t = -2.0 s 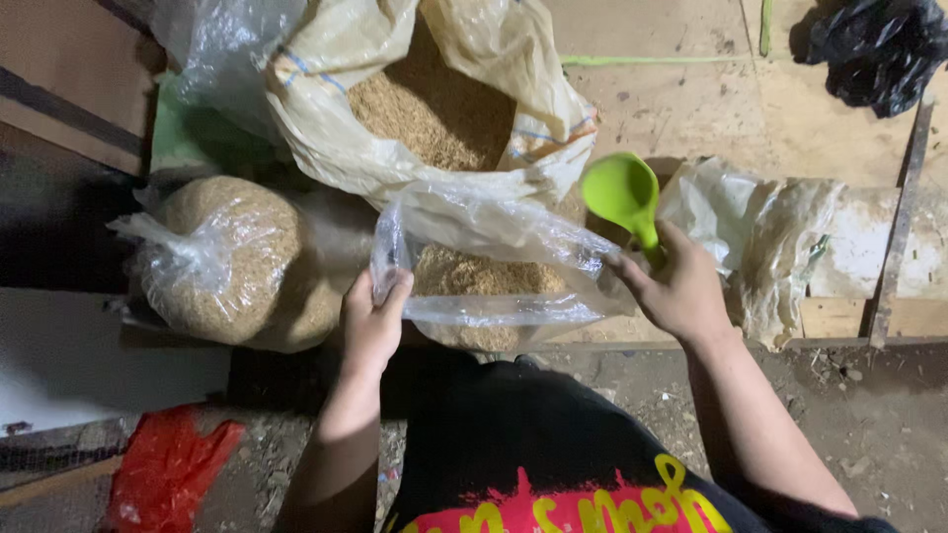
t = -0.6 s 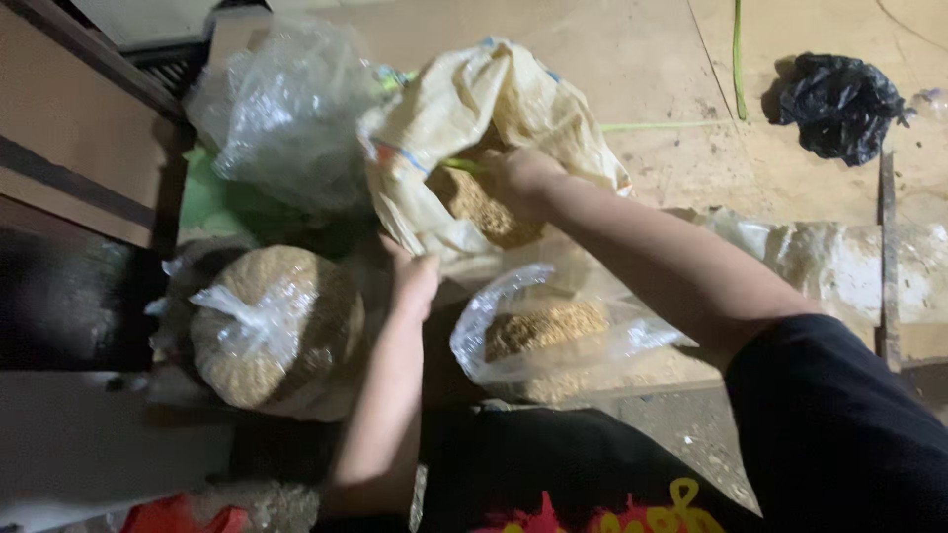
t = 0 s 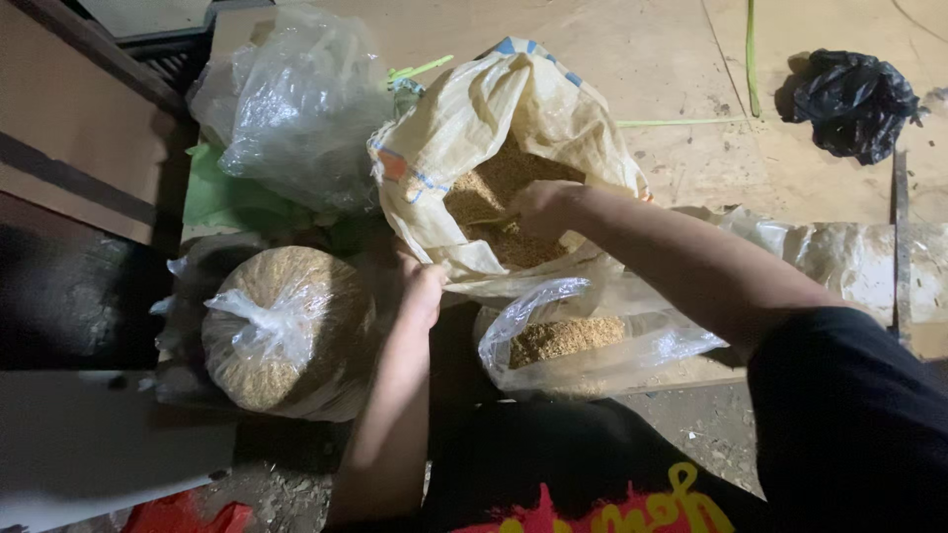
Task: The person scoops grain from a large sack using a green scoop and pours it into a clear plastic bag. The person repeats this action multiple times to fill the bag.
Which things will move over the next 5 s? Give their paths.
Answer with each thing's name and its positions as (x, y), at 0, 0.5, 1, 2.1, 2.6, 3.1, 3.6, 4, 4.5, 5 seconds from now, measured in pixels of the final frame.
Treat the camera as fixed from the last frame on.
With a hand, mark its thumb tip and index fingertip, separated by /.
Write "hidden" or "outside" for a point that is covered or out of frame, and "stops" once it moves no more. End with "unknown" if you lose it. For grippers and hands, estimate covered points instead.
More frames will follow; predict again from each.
green plastic scoop: (492, 225) (508, 231) (536, 193) (655, 244) (517, 211) (526, 201) (522, 238) (522, 200) (547, 181) (576, 233)
left hand: (443, 267)/(422, 231) (447, 265)/(417, 216) (538, 316)/(518, 285) (530, 299)/(497, 269) (464, 292)/(415, 281) (461, 269)/(434, 252) (464, 267)/(464, 258) (444, 284)/(412, 258) (512, 324)/(498, 274) (484, 324)/(449, 298)
right hand: (518, 224)/(507, 230) (543, 235)/(530, 234) (586, 198)/(570, 191) (728, 271)/(703, 248) (572, 231)/(557, 208) (560, 194)/(548, 182) (543, 247)/(529, 240) (551, 218)/(552, 211) (589, 199)/(575, 188) (645, 239)/(615, 235)

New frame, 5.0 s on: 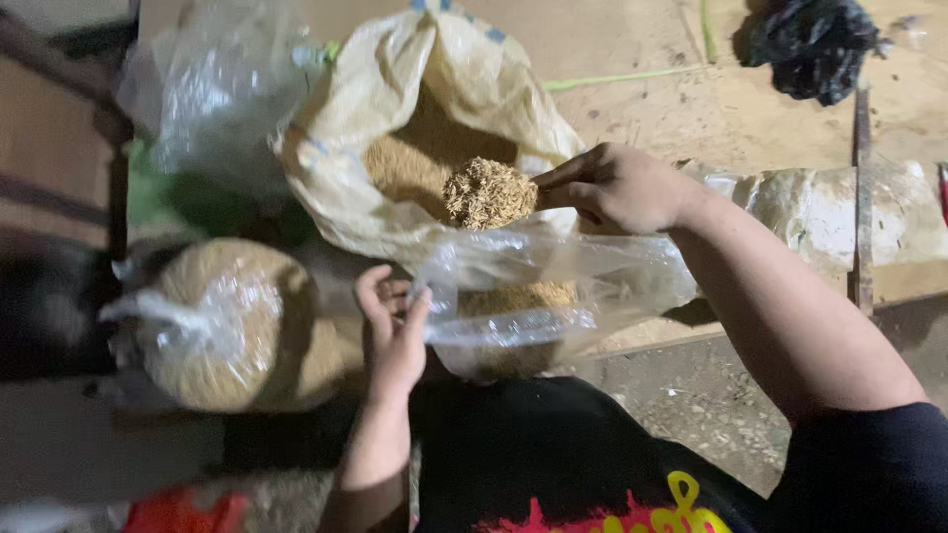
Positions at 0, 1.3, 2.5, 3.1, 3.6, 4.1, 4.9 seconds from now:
green plastic scoop: (499, 192) (568, 255) (448, 185) (462, 206) (479, 163) (523, 175) (727, 192)
large cream woven grain sack: (430, 139) (430, 139) (453, 137) (456, 141) (447, 154) stops
left hand: (423, 294)/(387, 272) (372, 339)/(393, 379) (422, 233)/(424, 223) (422, 258)/(428, 231) (409, 279)/(353, 243) (462, 267)/(450, 270) (393, 293)/(374, 288)
right hand: (567, 191)/(541, 191) (624, 267)/(617, 244) (467, 192)/(461, 192) (481, 213)/(467, 202) (525, 169)/(519, 163) (595, 171)/(569, 173) (673, 250)/(681, 233)

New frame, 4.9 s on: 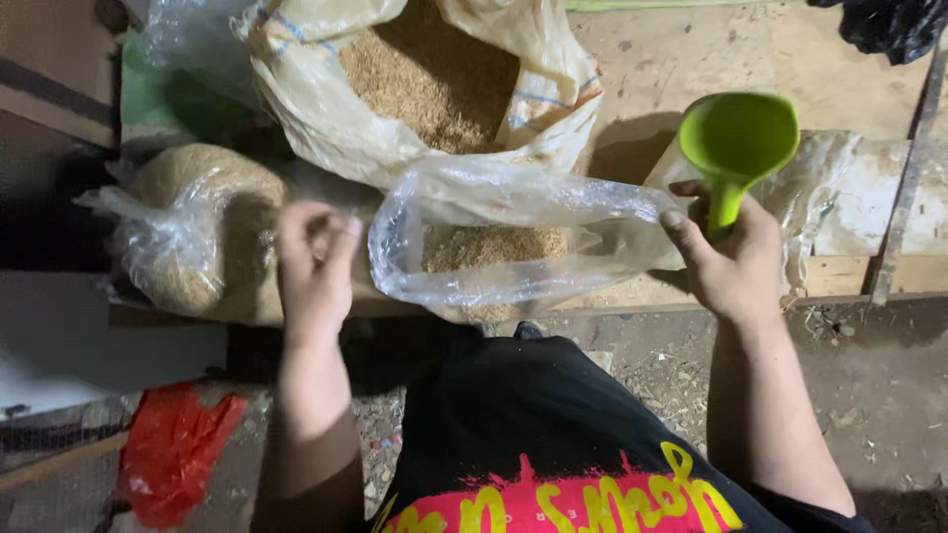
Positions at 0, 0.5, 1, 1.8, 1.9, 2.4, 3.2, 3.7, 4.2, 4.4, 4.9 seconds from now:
green plastic scoop: (736, 148) (665, 147) (635, 171) (630, 133) (619, 119) (489, 148) (481, 111) (466, 140) (471, 137) (474, 116) (492, 117)
open clear plastic bag, partly filled with grain: (504, 243) (501, 260) (491, 271) (499, 259) (498, 259) (499, 272) (499, 272) (499, 272) (499, 272) (496, 268) (509, 267)
left hand: (357, 220)/(340, 212) (359, 259)/(374, 245) (369, 261)/(373, 271) (378, 239)/(384, 240) (380, 238)/(367, 228) (415, 159)/(395, 158) (412, 156)/(419, 157) (413, 164)/(418, 170) (415, 187)/(410, 183) (418, 222)/(388, 205) (449, 289)/(449, 248)
right hand: (664, 209)/(678, 190) (646, 208)/(643, 211) (614, 253)/(623, 231) (630, 211)/(639, 210) (635, 189)/(651, 155) (543, 159)/(501, 151) (525, 137)/(486, 114) (498, 158)/(483, 155) (529, 163)/(479, 149) (531, 123)/(508, 121) (563, 120)/(536, 115)

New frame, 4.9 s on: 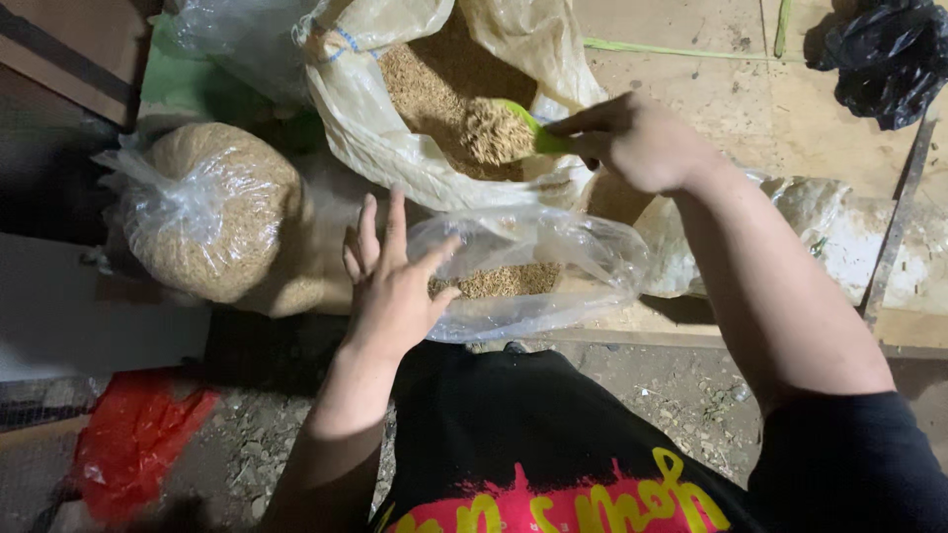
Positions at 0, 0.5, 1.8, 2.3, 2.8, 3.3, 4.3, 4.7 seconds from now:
green plastic scoop: (510, 132) (523, 220) (688, 192) (688, 199) (679, 167) (543, 112) (492, 127) (484, 150)
open clear plastic bag, partly filled with grain: (511, 278) (498, 266) (500, 287) stops
large cream woven grain sack: (450, 80) (450, 80) (450, 80) (450, 80) (450, 80) (450, 80) (470, 73) (477, 75)
left hand: (451, 294)/(456, 253) (424, 206)/(415, 209) (412, 279)/(393, 256) (414, 278)/(395, 256) (407, 278)/(398, 256) (391, 246)/(383, 224) (437, 214)/(446, 179) (434, 217)/(443, 181)
right hand: (577, 141)/(552, 134) (581, 227)/(561, 218) (664, 261)/(658, 252) (668, 269)/(660, 254) (696, 233)/(679, 218) (597, 162)/(594, 136) (516, 156)/(514, 156) (499, 166)/(500, 164)

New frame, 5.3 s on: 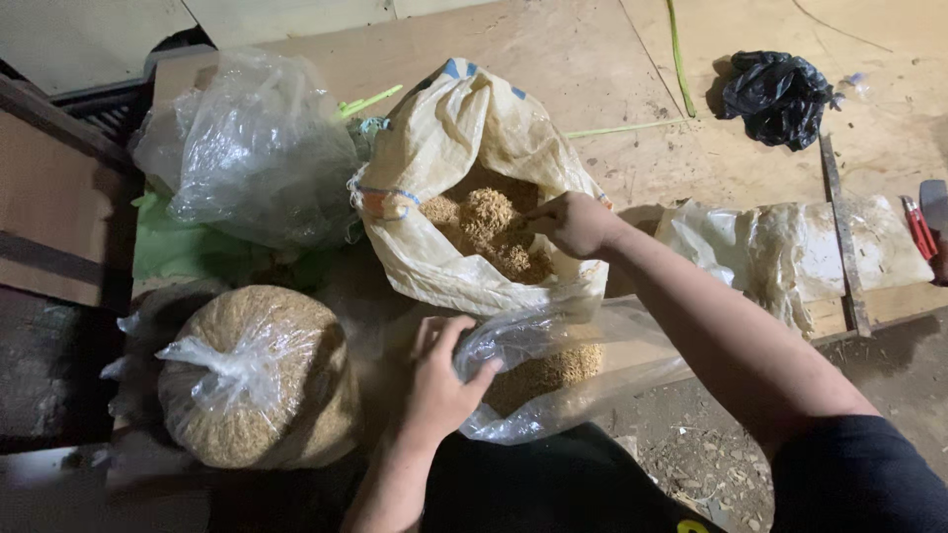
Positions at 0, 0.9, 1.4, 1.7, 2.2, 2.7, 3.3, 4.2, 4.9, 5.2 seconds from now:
green plastic scoop: (495, 215) (575, 315) (709, 263) (648, 281) (693, 222) (575, 230) (486, 256) (548, 218) (566, 317) (597, 287)
open clear plastic bag, partly filled with grain: (548, 373) (539, 369) (550, 370) (540, 379) (551, 372) (558, 374) (558, 374) (557, 376) (548, 341) (545, 355)
left hand: (492, 358)/(471, 332) (478, 309)/(473, 318) (482, 355)/(458, 347) (468, 384)/(469, 401) (469, 387)/(473, 395) (439, 355)/(430, 338) (451, 324)/(430, 295) (492, 350)/(484, 360) (468, 299)/(474, 307) (436, 319)/(429, 320)
right hand: (531, 226)/(523, 223) (615, 323)/(595, 314) (695, 316)/(693, 296) (679, 334)/(676, 334) (726, 292)/(712, 272) (622, 239)/(610, 233) (501, 266)/(503, 258) (601, 254)/(588, 236) (629, 346)/(606, 319) (671, 307)/(647, 287)

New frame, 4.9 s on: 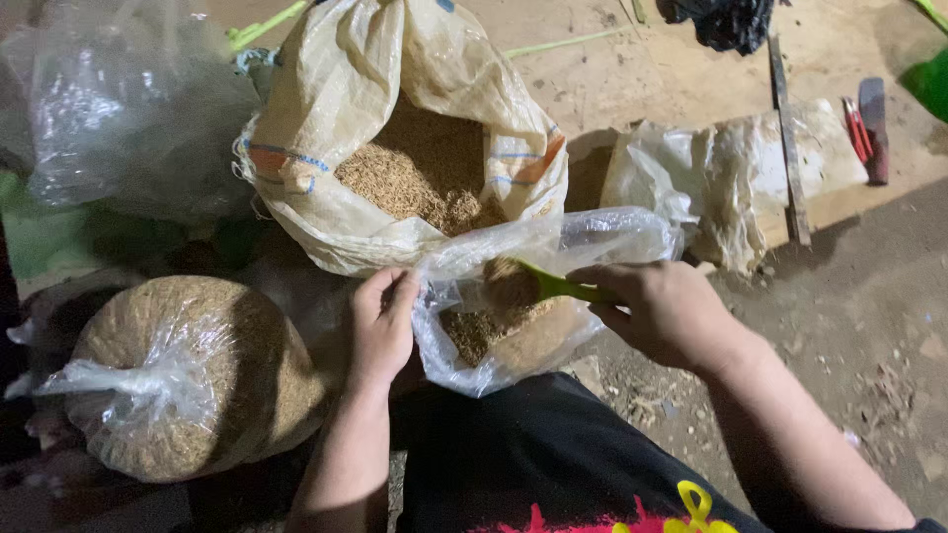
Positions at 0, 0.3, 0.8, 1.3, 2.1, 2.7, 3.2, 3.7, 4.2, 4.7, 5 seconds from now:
green plastic scoop: (527, 283) (560, 252) (449, 215) (430, 222) (536, 225) (538, 177) (414, 135) (440, 224) (455, 163) (470, 168) (472, 182)
open clear plastic bag, partly filled with grain: (511, 308) (509, 324) (493, 344) (493, 344) (518, 311) (523, 312) (499, 330) (493, 334) (502, 325) stops
left hand: (416, 275)/(425, 282) (384, 301)/(377, 301) (410, 283)/(357, 250) (386, 292)/(321, 272) (480, 327)/(464, 278) (448, 298)/(420, 299) (441, 298)/(346, 271) (435, 297)/(344, 262) (455, 305)/(429, 285) (442, 284)/(432, 282) (442, 282)/(432, 283)
right hand: (598, 307)/(571, 280) (643, 266)/(614, 245) (468, 227)/(467, 211) (448, 234)/(447, 224) (606, 239)/(586, 224) (604, 198)/(597, 184) (439, 148)/(436, 145) (450, 227)/(441, 222) (502, 173)/(486, 167) (516, 181)/(514, 172) (529, 186)/(514, 178)

